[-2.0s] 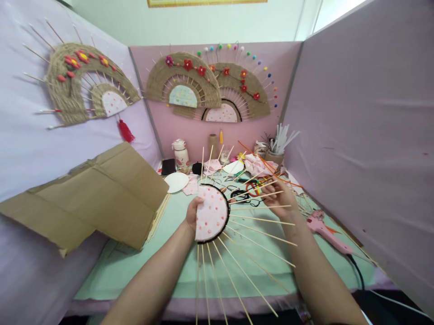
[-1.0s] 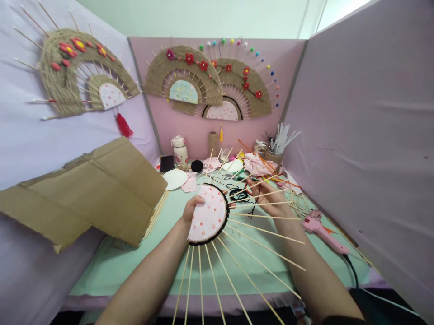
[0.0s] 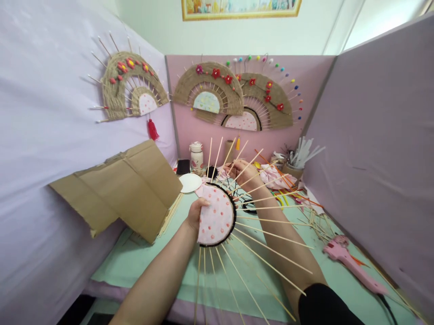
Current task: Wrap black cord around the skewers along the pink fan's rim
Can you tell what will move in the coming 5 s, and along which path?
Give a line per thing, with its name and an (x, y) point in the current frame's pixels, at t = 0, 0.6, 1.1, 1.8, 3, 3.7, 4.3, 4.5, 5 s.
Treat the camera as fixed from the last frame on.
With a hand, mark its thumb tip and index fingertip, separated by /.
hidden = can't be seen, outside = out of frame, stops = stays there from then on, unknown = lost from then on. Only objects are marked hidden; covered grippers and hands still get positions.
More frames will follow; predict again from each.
pink dotted fan with wooden skewers: (216, 215) (215, 211) (216, 212) (220, 218) (220, 221) (221, 221) stops
black cord: (235, 183) (249, 176) (253, 173) (226, 180) (254, 173) (239, 183) (222, 187) (227, 184) (237, 179)
left hand: (209, 204)/(228, 193) (211, 198)/(224, 188) (213, 200)/(226, 189) (214, 206)/(230, 199) (216, 209)/(233, 198) (217, 209)/(236, 197) (218, 208)/(233, 199) (220, 205)/(233, 195) (223, 204)/(232, 188)
right hand: (232, 161)/(235, 162) (267, 156)/(271, 157) (276, 153)/(280, 150) (223, 168)/(229, 164) (277, 149)/(281, 146) (244, 161)/(249, 158) (216, 174)/(220, 172) (223, 170)/(227, 168) (242, 162)/(246, 158)

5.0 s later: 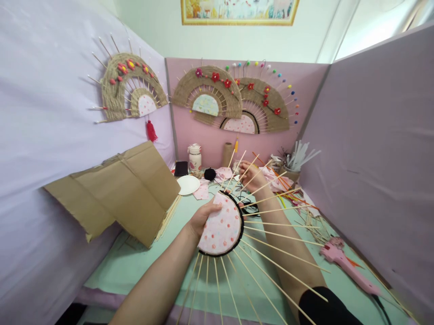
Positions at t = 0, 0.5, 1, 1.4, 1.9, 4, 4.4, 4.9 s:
black cord: (235, 182) (242, 176) (233, 182) (223, 193) (226, 193) (241, 181) (234, 188) (226, 187)
left hand: (223, 207)/(231, 192) (226, 210)/(233, 194) (226, 210)/(234, 196) (226, 211)/(235, 202) (221, 198)/(230, 195) (225, 197)/(226, 189) (220, 194)/(218, 184) (220, 194)/(220, 184)
right hand: (241, 165)/(245, 162) (259, 156)/(263, 153) (240, 163)/(244, 159) (215, 180)/(219, 177) (211, 186)/(212, 183) (251, 174)/(250, 175) (242, 193)/(240, 192) (226, 190)/(222, 187)

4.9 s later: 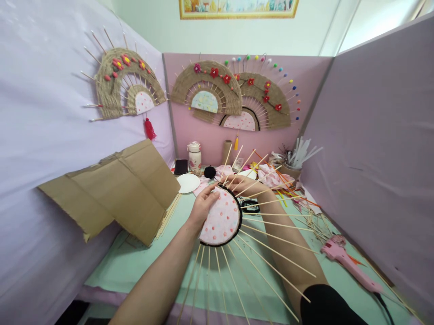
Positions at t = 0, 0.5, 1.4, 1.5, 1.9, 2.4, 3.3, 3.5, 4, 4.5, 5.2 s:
pink dotted fan with wooden skewers: (221, 217) (222, 218) (221, 216) (221, 215) (222, 223) (222, 224) (223, 224) (222, 223) (220, 220) (215, 215) (211, 224)
black cord: (225, 185) (230, 187) (228, 186) (228, 186) (229, 191) (238, 181) (241, 173) (242, 173) (238, 173) (222, 186) (225, 193)
left hand: (219, 192)/(219, 182) (221, 194)/(221, 184) (218, 193)/(215, 185) (218, 193)/(216, 184) (220, 199)/(225, 188) (221, 198)/(223, 192) (222, 199)/(224, 192) (221, 199)/(224, 192) (218, 194)/(220, 190) (209, 192)/(212, 182) (209, 197)/(215, 192)
right hand: (226, 188)/(221, 185) (230, 189)/(232, 189) (231, 190)/(231, 190) (231, 189)/(231, 190) (235, 194)/(232, 193) (252, 168)/(257, 174) (260, 153)/(260, 155) (263, 152)/(262, 153) (254, 158)/(255, 160) (225, 188)/(227, 188) (229, 195)/(231, 196)

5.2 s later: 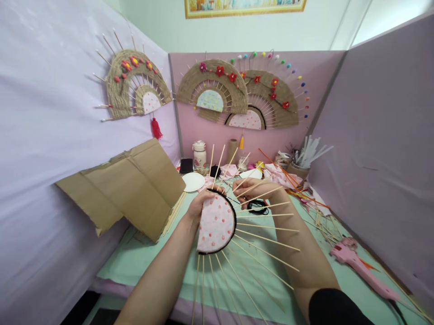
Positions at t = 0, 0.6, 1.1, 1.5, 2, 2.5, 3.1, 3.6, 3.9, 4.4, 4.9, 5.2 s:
pink dotted fan with wooden skewers: (216, 222) (217, 222) (220, 221) (220, 221) (219, 216) (223, 217) (223, 224) (223, 224) (224, 223) (223, 220) (212, 208) (211, 202)
black cord: (231, 192) (239, 192) (243, 184) (247, 174) (243, 172) (234, 192) (238, 192) (245, 189) (251, 182) (252, 177) (241, 183) (237, 188)
left hand: (215, 195)/(221, 190) (216, 194)/(223, 191) (221, 194)/(225, 189) (222, 194)/(226, 189) (215, 188)/(218, 183) (216, 190)/(217, 185) (220, 201)/(216, 193) (220, 200)/(216, 191) (220, 200)/(216, 191) (219, 197)/(214, 188) (206, 188)/(202, 181) (201, 183)/(197, 176)
right hand: (234, 194)/(236, 195) (250, 184)/(250, 184) (258, 172)/(257, 174) (268, 156)/(270, 156) (269, 157)/(269, 160) (241, 200)/(241, 197) (247, 194)/(248, 191) (264, 178)/(266, 180) (272, 165)/(273, 168) (279, 160)/(280, 162) (259, 184)/(259, 185) (253, 195)/(254, 197)

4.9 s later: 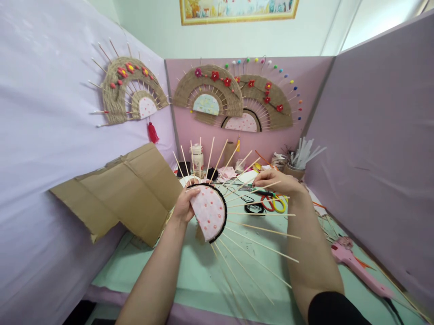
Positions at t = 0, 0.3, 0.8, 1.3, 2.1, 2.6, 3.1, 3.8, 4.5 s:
pink dotted fan with wooden skewers: (209, 211) (208, 205) (208, 207) (209, 211) (209, 214) (210, 215) (206, 207) (209, 204) (223, 199)
black cord: (237, 185) (234, 191) (234, 187) (236, 187) (241, 178) (244, 174) (235, 173) (227, 206) (249, 208)
left hand: (202, 191)/(199, 184) (198, 186)/(194, 180) (196, 187)/(197, 179) (195, 190)/(200, 180) (199, 191)/(206, 184) (199, 191)/(209, 186) (192, 188)/(197, 181) (194, 189)/(195, 183) (218, 194)/(220, 189)
right hand: (255, 186)/(255, 187) (249, 197)/(250, 199) (252, 193)/(253, 195) (255, 191)/(256, 194) (266, 166)/(264, 166) (272, 160)/(272, 157) (254, 174)/(253, 176) (225, 225)/(223, 218) (233, 221)/(234, 203)

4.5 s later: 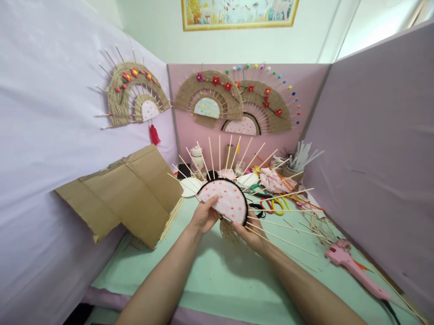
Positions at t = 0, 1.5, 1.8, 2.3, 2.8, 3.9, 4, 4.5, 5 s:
pink dotted fan with wooden skewers: (224, 200) (218, 213) (216, 217) (216, 214) (213, 210) (206, 202) stops
black cord: (249, 209) (242, 214) (240, 216) (261, 201) (262, 194) (243, 199) (238, 202) (235, 216) (238, 205)
left hand: (218, 196)/(220, 191) (209, 205)/(218, 190) (207, 205)/(221, 192) (210, 203)/(218, 195) (207, 199)/(213, 192) (199, 194)/(203, 183) stops
right hand: (233, 223)/(234, 205) (247, 225)/(249, 231) (250, 228)/(251, 233) (292, 193)/(285, 188) (296, 192)/(297, 188) (256, 209)/(257, 214) (251, 215)/(253, 221) (242, 235)/(246, 240) (253, 222)/(250, 223)

